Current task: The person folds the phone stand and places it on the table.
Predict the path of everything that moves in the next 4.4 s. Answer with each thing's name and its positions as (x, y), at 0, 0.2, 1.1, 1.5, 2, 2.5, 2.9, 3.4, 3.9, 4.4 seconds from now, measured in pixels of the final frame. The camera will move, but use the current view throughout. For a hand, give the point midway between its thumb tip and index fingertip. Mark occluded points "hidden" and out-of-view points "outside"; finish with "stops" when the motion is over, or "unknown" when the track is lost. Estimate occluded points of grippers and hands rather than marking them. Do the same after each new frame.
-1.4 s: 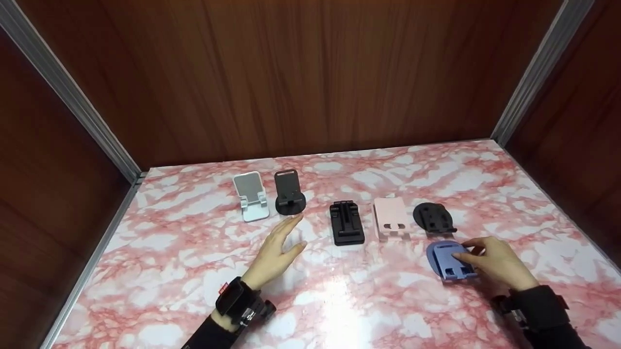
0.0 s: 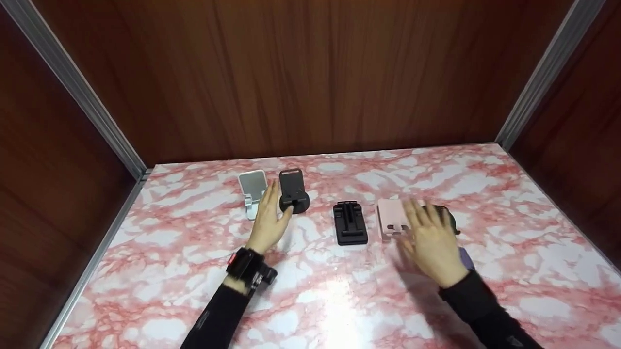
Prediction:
dark gray round-base phone stand: (293, 192) (293, 192) (298, 192) (299, 193) (307, 189) (329, 197) (339, 206) (342, 209) (342, 209) (346, 212)
left hand: (289, 191) (289, 184) (295, 184) (297, 185) (305, 180) (325, 187) (335, 196) (339, 199) (338, 199) (341, 206)
right hand: (405, 214) (386, 217) (369, 230) (368, 231) (365, 230) (356, 218) (354, 209) (353, 213) stops

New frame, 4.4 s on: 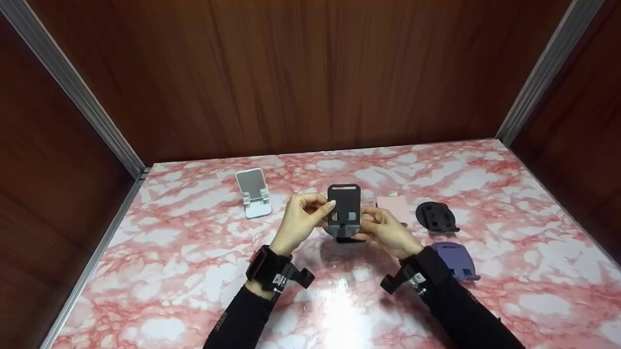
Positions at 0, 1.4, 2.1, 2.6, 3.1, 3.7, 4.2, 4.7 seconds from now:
right hand: (355, 213) (361, 204) stops

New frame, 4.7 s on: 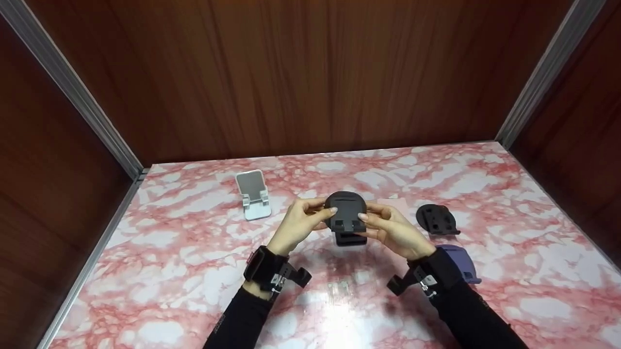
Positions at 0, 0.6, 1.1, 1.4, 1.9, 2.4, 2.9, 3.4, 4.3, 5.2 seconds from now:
dark gray round-base phone stand: (345, 213) (347, 216) (348, 217) (346, 218) (346, 219) (352, 217) (379, 228) (398, 258) (405, 265) (403, 265)
left hand: (342, 202) (342, 205) (341, 207) (340, 207) (341, 209) (346, 208) (332, 203) (313, 211) (309, 218) (310, 220)
right hand: (360, 208) (361, 213) (362, 214) (360, 214) (359, 214) (365, 212) (392, 222) (411, 244) (414, 257) (411, 247)

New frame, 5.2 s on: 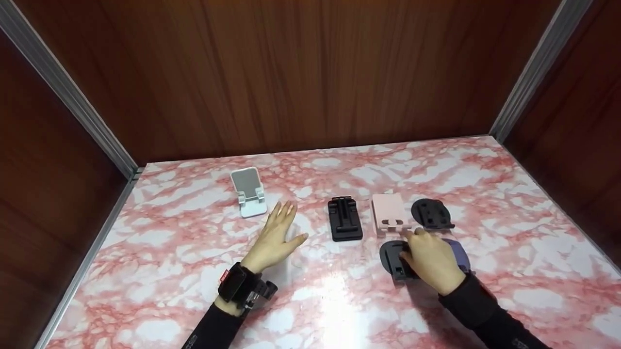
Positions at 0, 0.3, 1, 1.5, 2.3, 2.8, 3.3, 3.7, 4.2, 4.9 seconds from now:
white folding phone stand: (249, 192) (249, 192) (249, 192) (249, 192) (249, 192) (249, 192) (251, 192) (252, 194) (260, 192) (294, 195)
left hand: (305, 216) (306, 218) (309, 219) (299, 217) (249, 176) (243, 171) (248, 175) (249, 176) (257, 171) (289, 171)
right hand: (406, 241) (400, 230) (380, 209) (380, 210) stops

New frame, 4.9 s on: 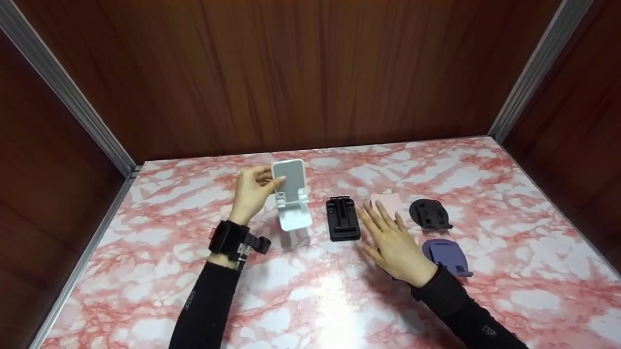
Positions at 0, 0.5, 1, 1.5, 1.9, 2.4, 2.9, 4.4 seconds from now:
white folding phone stand: (291, 195) (324, 206) (341, 216) (342, 213) (341, 213) (340, 213) (342, 214) (357, 210)
left hand: (287, 170) (322, 180) (340, 188) (340, 184) (341, 184) (341, 186) (343, 190) (365, 202)
right hand: (362, 222) (361, 221) (359, 225) (358, 229) (361, 229) (360, 230) (361, 225) (374, 207)

